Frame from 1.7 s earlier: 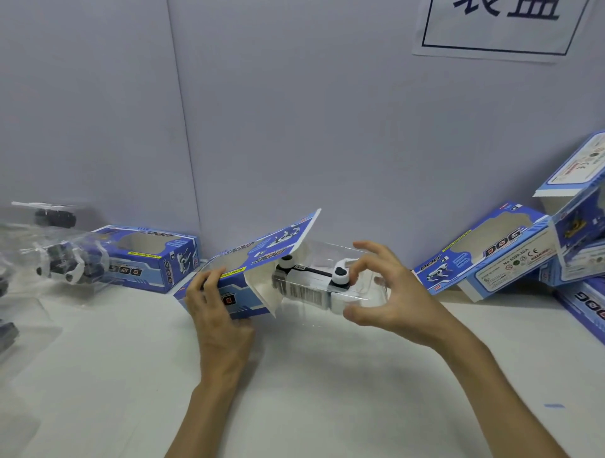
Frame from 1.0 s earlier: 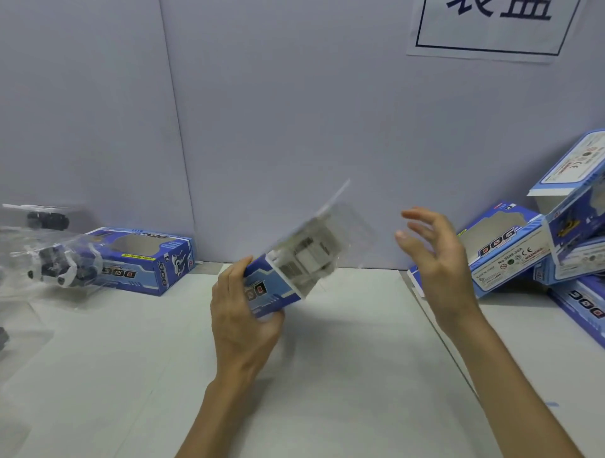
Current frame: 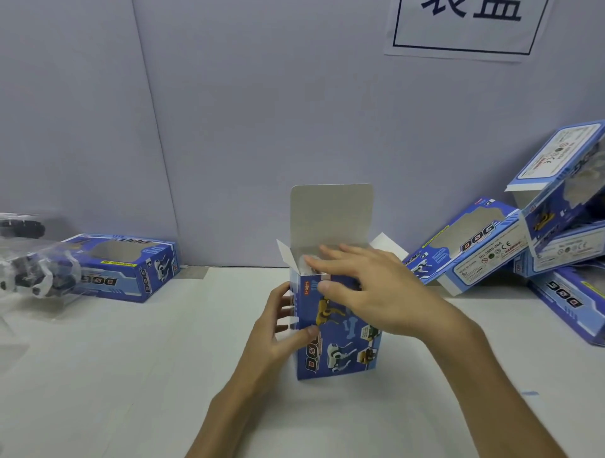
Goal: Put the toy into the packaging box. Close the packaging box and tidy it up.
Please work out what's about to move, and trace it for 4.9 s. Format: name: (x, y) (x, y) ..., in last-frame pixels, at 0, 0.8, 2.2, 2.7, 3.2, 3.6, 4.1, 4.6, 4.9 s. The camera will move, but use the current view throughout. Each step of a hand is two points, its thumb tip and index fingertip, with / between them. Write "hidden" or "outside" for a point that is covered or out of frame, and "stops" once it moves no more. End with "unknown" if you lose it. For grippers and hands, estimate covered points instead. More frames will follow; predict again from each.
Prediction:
blue DOG toy box: (337, 321) (343, 320) (362, 334) (376, 344) (375, 347) (376, 350) (389, 354) (404, 356) (383, 334)
robot dog toy in clear plastic tray: (321, 261) (347, 267) hidden (383, 276) (384, 276) (386, 275) hidden hidden hidden
left hand: (316, 328)/(300, 283) (321, 264)/(327, 263) (385, 284)/(383, 260) (401, 308)/(417, 290) (403, 305)/(420, 287) (409, 301)/(425, 282) (421, 301)/(439, 279) (416, 302)/(426, 297) (390, 287)/(406, 275)
right hand: (315, 276)/(301, 254) (375, 230)/(366, 215) (372, 265)/(364, 255) (392, 213)/(381, 189) (406, 186)/(387, 201) (392, 211)/(394, 212) (387, 222)/(400, 228) (368, 234)/(367, 231) (371, 223)/(364, 223)

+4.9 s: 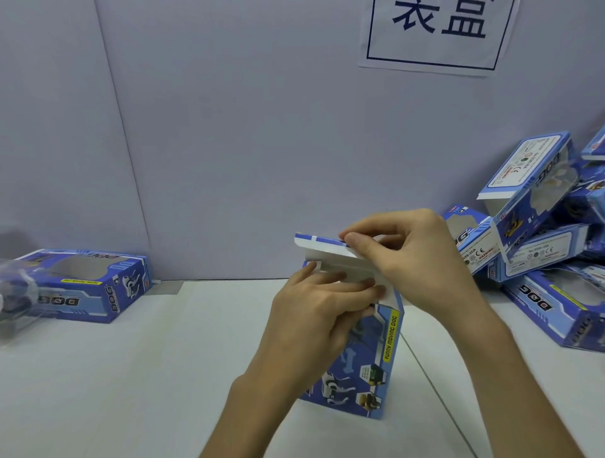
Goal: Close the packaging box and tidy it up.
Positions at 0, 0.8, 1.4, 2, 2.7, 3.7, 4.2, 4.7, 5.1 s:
blue DOG toy box: (361, 351) (363, 340) (352, 348) (358, 349) (357, 348) (352, 360) (354, 356) (343, 342) (341, 323)
left hand: (368, 301)/(384, 288) (390, 349)/(380, 307) (373, 342)/(391, 307) (375, 331)/(388, 309) (376, 335)/(382, 300) (363, 314)/(375, 319) (367, 312)/(377, 311) (334, 291)/(331, 276) (314, 286)/(315, 261)
right hand: (346, 236)/(340, 237) (347, 282)/(325, 271) (355, 272)/(320, 282) (386, 289)/(346, 273) (395, 286)/(354, 278) (379, 304)/(358, 298) (378, 312)/(371, 298) (380, 306)/(363, 280) (380, 284)/(367, 267)

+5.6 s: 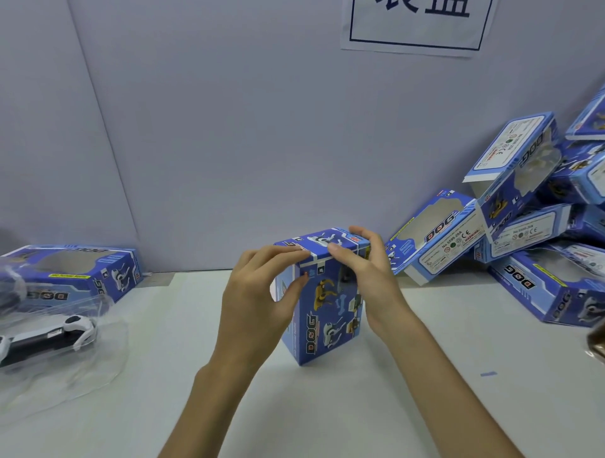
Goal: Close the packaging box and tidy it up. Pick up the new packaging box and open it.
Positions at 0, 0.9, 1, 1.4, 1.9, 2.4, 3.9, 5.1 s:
blue DOG toy box: (323, 298) (322, 297) (320, 297) (321, 298) (318, 293) (350, 256) hidden hidden
blue DOG toy box: (435, 236) (435, 236) (435, 236) (435, 236) (435, 236) (435, 236) (426, 228) (271, 269)
left hand: (304, 274)/(301, 249) (303, 275)/(305, 256) (304, 277)/(305, 256) (305, 278)/(307, 259) (325, 282)/(286, 248) (330, 330)/(330, 250) (332, 388)/(345, 364) (236, 245)/(233, 247)
right hand: (328, 243)/(343, 229) (352, 241)/(355, 232) (355, 241)/(352, 235) (358, 244)/(354, 236) (359, 235)/(343, 237) (389, 242)/(380, 251) (426, 239)/(436, 257) (318, 243)/(321, 239)

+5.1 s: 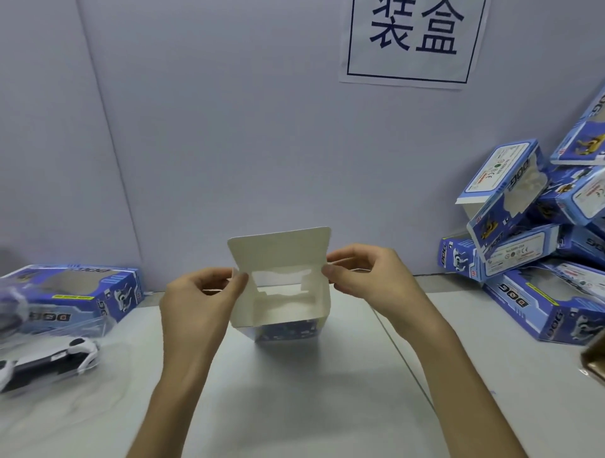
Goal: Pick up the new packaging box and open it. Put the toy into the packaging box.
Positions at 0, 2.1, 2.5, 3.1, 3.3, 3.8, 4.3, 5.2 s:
blue DOG toy box: (281, 297) (269, 299) (267, 300) (201, 305) (190, 299) (182, 282) (174, 289) (224, 297)
robot dog toy in clear plastic tray: hidden outside outside (200, 272) (316, 244) (316, 257) (287, 255) (271, 272)
left hand: (242, 268)/(240, 271) (288, 317)/(249, 276) (287, 319)/(247, 275) (228, 306)/(189, 297) (218, 317)/(173, 285) (218, 311)/(179, 279) (205, 319)/(168, 278) (248, 321)/(223, 269)
right hand: (320, 266)/(323, 262) outside outside (249, 284)/(293, 238) (363, 244)/(381, 217) (338, 263)/(364, 245) (306, 263)/(341, 253) (266, 272)/(284, 244)

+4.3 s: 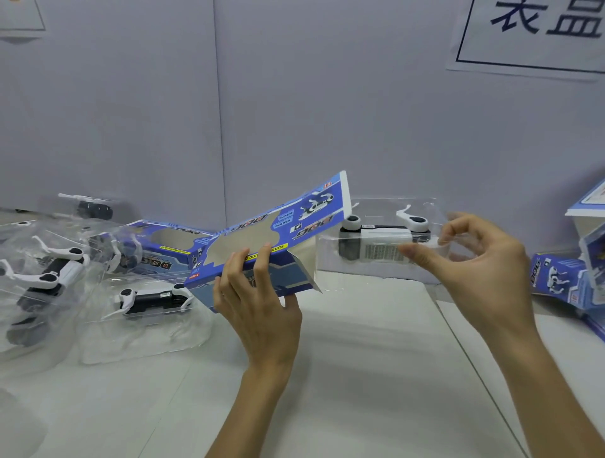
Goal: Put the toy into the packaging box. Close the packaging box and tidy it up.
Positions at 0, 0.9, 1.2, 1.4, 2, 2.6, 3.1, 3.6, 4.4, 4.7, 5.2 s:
blue DOG toy box: (265, 255) (308, 269) (325, 263) (348, 270) (392, 339) (400, 344) (396, 341) (399, 342) (406, 346) stops
robot dog toy in clear plastic tray: (383, 238) (364, 251) (314, 209) (332, 209) (380, 290) (392, 290) (394, 280) (397, 280) (408, 278) (416, 284) (416, 285)
left hand: (285, 287)/(265, 243) (326, 296)/(314, 243) (342, 252)/(282, 218) (345, 253)/(297, 224) (385, 325)/(350, 283) (392, 312)/(382, 278) (391, 288)/(380, 300) (394, 283)/(393, 298) (450, 311)/(441, 271) (446, 312)/(451, 286) (454, 317)/(457, 293)
right hand: (405, 247)/(439, 244) (362, 250)/(378, 227) (452, 217)/(444, 204) (493, 219)/(483, 210) (416, 237)/(387, 229) (403, 270)/(375, 278) (409, 277)/(438, 253) (405, 268)/(407, 275) (420, 281)/(414, 275) (419, 241)/(421, 218) (424, 231)/(419, 207)

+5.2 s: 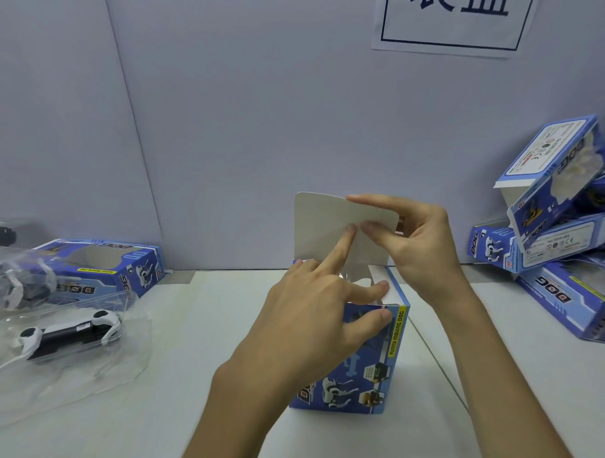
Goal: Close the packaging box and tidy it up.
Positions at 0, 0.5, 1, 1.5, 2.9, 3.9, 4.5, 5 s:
blue DOG toy box: (352, 349) (352, 351) (381, 341) (400, 341) (365, 339) (352, 327) (351, 328) (350, 322)
robot dog toy in clear plastic tray: (357, 279) (360, 280) (381, 287) (400, 293) hidden hidden hidden hidden
left hand: (396, 308)/(399, 280) (403, 312)/(402, 281) (424, 332)/(425, 300) (444, 338)/(447, 306) (407, 352)/(387, 310) (326, 269)/(329, 256) (320, 271)/(327, 260) (332, 272)/(333, 258)
right hand: (361, 219)/(351, 195) (358, 207)/(361, 174) (362, 194)/(361, 202) (384, 214)/(392, 223) (363, 277)/(325, 276) (385, 275)/(371, 246) (393, 275)/(383, 254) (381, 247)/(364, 248)

